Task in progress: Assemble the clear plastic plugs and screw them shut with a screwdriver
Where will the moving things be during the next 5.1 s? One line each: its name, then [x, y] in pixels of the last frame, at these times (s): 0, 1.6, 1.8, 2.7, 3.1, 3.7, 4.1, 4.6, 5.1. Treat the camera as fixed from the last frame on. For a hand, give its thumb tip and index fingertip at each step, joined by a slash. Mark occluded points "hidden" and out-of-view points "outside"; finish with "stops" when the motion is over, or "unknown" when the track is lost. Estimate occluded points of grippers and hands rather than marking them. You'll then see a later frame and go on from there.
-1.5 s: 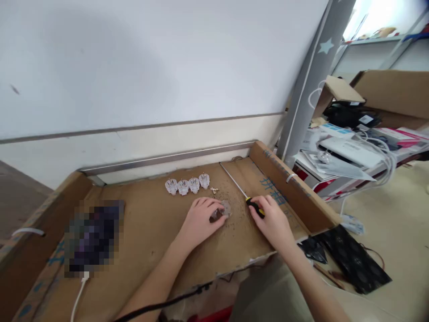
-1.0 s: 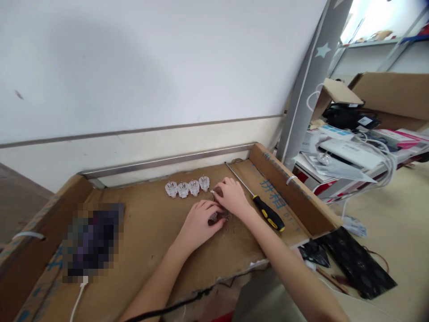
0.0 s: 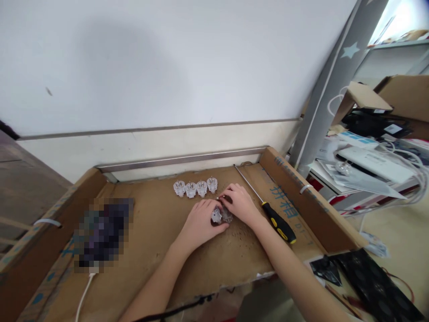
black and yellow screwdriver: [265, 206] [310, 186] [293, 165] [267, 164] [264, 164] [264, 164] [262, 164] [259, 165] [264, 167]
left hand: [226, 225]/[223, 211] [214, 206]/[215, 198] [216, 206]/[218, 199] [228, 217]/[232, 216] [228, 218]/[232, 216] [229, 218]/[231, 216] [228, 219]/[232, 217] [228, 219]/[232, 219] [227, 219]/[231, 213]
right hand: [220, 199]/[223, 195] [389, 177]/[356, 163] [342, 119]/[314, 141] [292, 113]/[279, 141] [285, 113]/[274, 142] [284, 113]/[275, 141] [281, 114]/[272, 140] [275, 115]/[268, 142] unknown

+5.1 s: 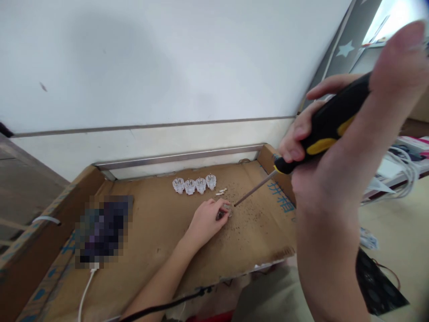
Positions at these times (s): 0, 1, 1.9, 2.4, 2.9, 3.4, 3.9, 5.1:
black and yellow screwdriver: [262, 162] [274, 166] [249, 163] [256, 162] [254, 161] [249, 161] [251, 161] [245, 161]

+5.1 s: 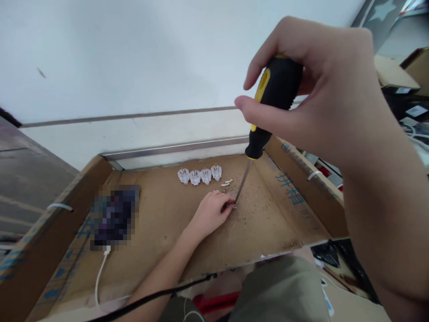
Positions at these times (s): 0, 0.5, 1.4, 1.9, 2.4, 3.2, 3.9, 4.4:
black and yellow screwdriver: [256, 146] [272, 147] [285, 125] [253, 132] [264, 128] [255, 124] [255, 132] [249, 137]
clear plastic plug cover: [232, 203] [235, 203] [236, 194] [235, 184] [236, 182] [236, 186] [236, 192] [236, 199]
left hand: [233, 206]/[235, 206] [233, 207]/[235, 206] [232, 205]/[231, 205] [231, 205]/[226, 206] stops
right hand: [246, 101]/[252, 92] [278, 90]/[289, 76] [310, 12]/[316, 60] [249, 62]/[260, 86] [270, 54]/[281, 86] [293, 29]/[256, 64] [274, 33]/[257, 61] [219, 53]/[267, 87]

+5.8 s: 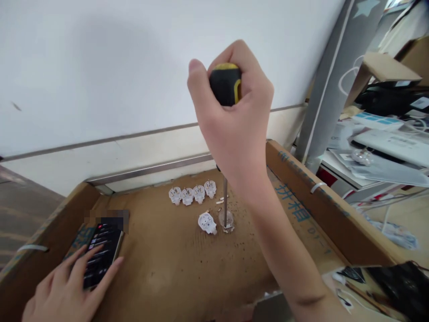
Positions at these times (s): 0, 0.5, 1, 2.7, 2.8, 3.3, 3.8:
black and yellow screwdriver: [225, 170] [228, 175] [226, 180] [234, 188] [231, 189] [226, 185] [245, 174]

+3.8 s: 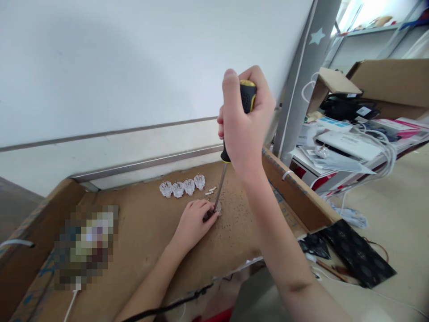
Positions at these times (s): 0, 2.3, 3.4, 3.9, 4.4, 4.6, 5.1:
black and yellow screwdriver: [227, 155] [198, 162] hidden hidden hidden [200, 162] [201, 160]
right hand: [228, 68]/[242, 103] [180, 71]/[221, 98] unknown

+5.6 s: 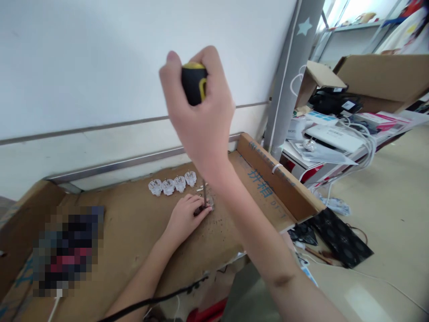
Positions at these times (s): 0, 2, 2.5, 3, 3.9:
black and yellow screwdriver: [201, 159] [248, 202] stops
clear plastic plug cover: [208, 204] [214, 200] stops
whitish plastic plug base: [191, 207] [191, 207] [191, 207] [191, 207] [184, 214]

